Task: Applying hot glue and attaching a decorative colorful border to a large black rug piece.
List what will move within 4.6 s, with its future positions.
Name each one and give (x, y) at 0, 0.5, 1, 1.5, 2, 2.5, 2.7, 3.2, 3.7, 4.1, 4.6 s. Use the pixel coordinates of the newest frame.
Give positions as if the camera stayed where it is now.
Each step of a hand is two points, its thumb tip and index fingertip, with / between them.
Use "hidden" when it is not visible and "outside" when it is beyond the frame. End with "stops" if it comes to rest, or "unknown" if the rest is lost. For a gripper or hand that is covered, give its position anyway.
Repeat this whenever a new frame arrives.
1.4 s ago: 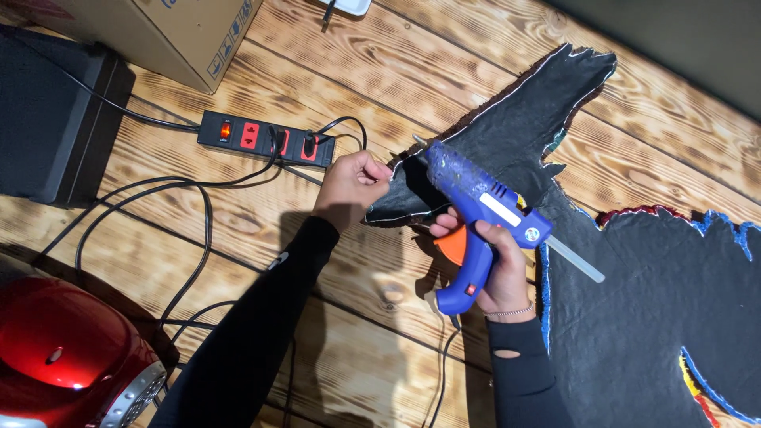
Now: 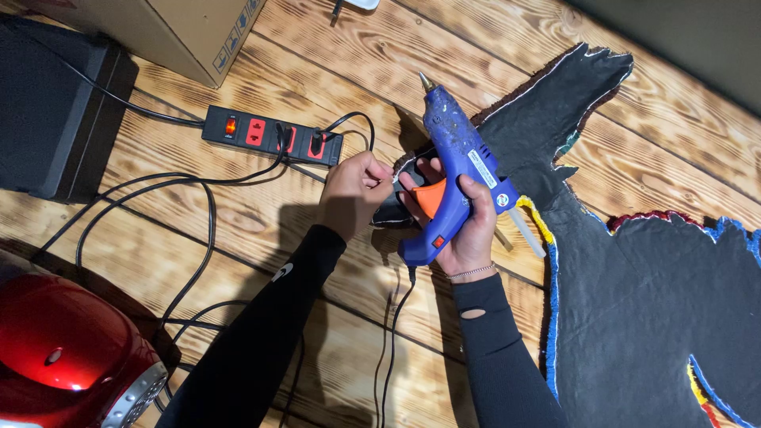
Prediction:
blue hot glue gun: (465, 168) (466, 166) (490, 223) (469, 234) (465, 227) (461, 228) (462, 227) (460, 229) (459, 231) (461, 237) (497, 239)
left hand: (391, 180)/(384, 180) (390, 188)/(384, 188) (398, 172)/(389, 169) (400, 170)/(391, 163) (406, 166)/(395, 160) stops
right hand: (468, 177)/(434, 162) (470, 177)/(435, 160) (490, 238)/(462, 224) (466, 248)/(449, 244) (461, 241)/(449, 240) (457, 241)/(444, 242) (455, 242)/(445, 239) (453, 244)/(443, 242) (450, 244)/(440, 248) (458, 254)/(444, 249) (498, 255)/(469, 246)

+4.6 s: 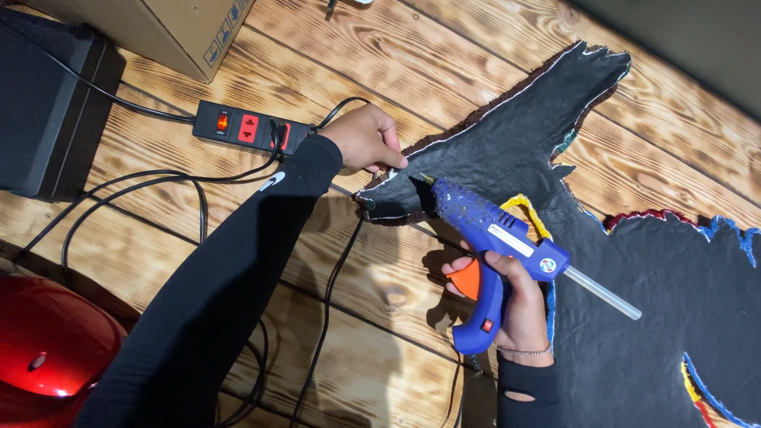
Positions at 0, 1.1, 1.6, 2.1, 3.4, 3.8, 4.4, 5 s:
blue hot glue gun: (495, 238) (503, 237) (507, 238) (508, 238) (525, 236) (568, 252) (663, 321) (647, 294)
left hand: (405, 164)/(391, 157) (392, 206)/(396, 174) (386, 207)/(391, 174) (390, 215)/(393, 179) (413, 208)/(431, 175) (421, 200)/(443, 176) (519, 221)/(509, 214) (551, 190)/(543, 184)
right hand: (495, 254)/(466, 244) (509, 255)/(473, 238) (513, 255)/(476, 237) (515, 254)/(477, 236) (534, 256)/(492, 234) (578, 276)/(534, 250) (672, 346)/(624, 314) (649, 307)/(608, 288)

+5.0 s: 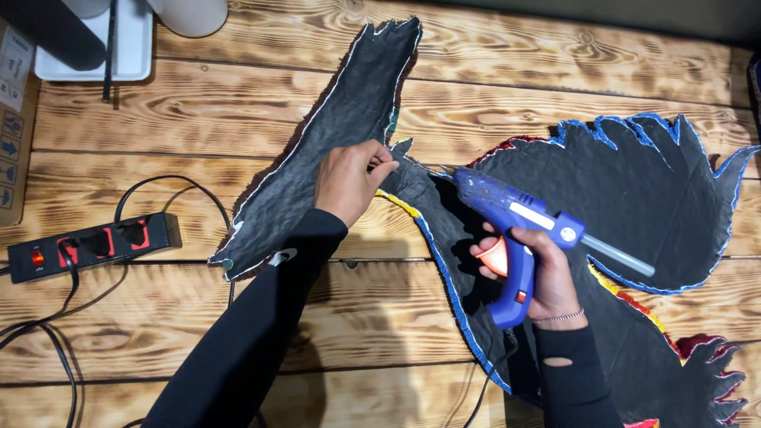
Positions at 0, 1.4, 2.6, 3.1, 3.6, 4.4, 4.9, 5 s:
blue hot glue gun: (515, 218) (487, 176) (473, 161) stops
left hand: (395, 165)/(387, 163) (400, 179)/(394, 181) stops
right hand: (518, 229)/(487, 226) (486, 188)/(466, 193) (469, 174)/(459, 177) stops

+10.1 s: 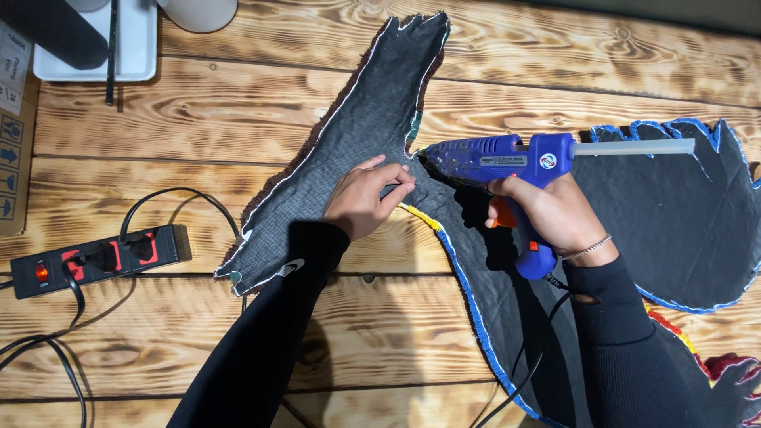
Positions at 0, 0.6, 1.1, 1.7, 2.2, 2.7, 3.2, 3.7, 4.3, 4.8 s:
blue hot glue gun: (501, 166) (494, 168) (491, 170) (493, 168) (499, 166) (496, 168) (497, 167) (498, 169) (510, 166) (567, 173)
right hand: (499, 185)/(492, 188) (494, 187)/(486, 188) (490, 188)/(483, 190) (494, 187)/(487, 186) (496, 186)/(488, 184) (495, 187)/(488, 186) (496, 187)/(489, 184) (496, 188)/(489, 185) (508, 186)/(499, 182) (571, 191)/(554, 189)

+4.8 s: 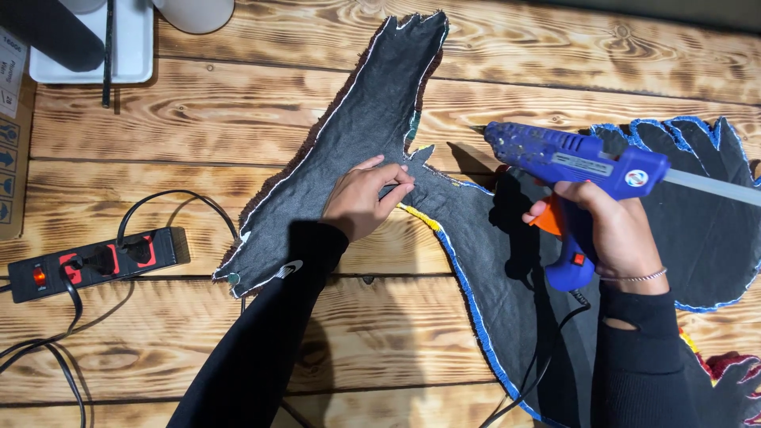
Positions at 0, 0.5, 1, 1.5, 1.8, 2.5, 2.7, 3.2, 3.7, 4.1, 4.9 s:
blue hot glue gun: (571, 170) (592, 188) (588, 181) (592, 186) (589, 188) (587, 189) (577, 188) (560, 185) (544, 185) (531, 180) (518, 174)
left hand: (411, 185)/(406, 186) (415, 190)/(413, 183) (429, 155)/(433, 138) (401, 145)/(400, 142) (405, 159)/(393, 155) (421, 138)/(411, 143) (424, 148)/(410, 144) (407, 144)/(402, 141) (421, 118)/(419, 107) (405, 156)/(400, 151) (426, 197)/(410, 194)
right hand: (575, 188)/(557, 186) (603, 211)/(567, 190) (599, 207)/(559, 183) (600, 211)/(565, 185) (600, 213)/(563, 189) (598, 211)/(558, 197) (587, 208)/(551, 194) (567, 201)/(534, 193) (547, 202)/(518, 203) (533, 197)/(513, 198) (521, 192)/(509, 199)

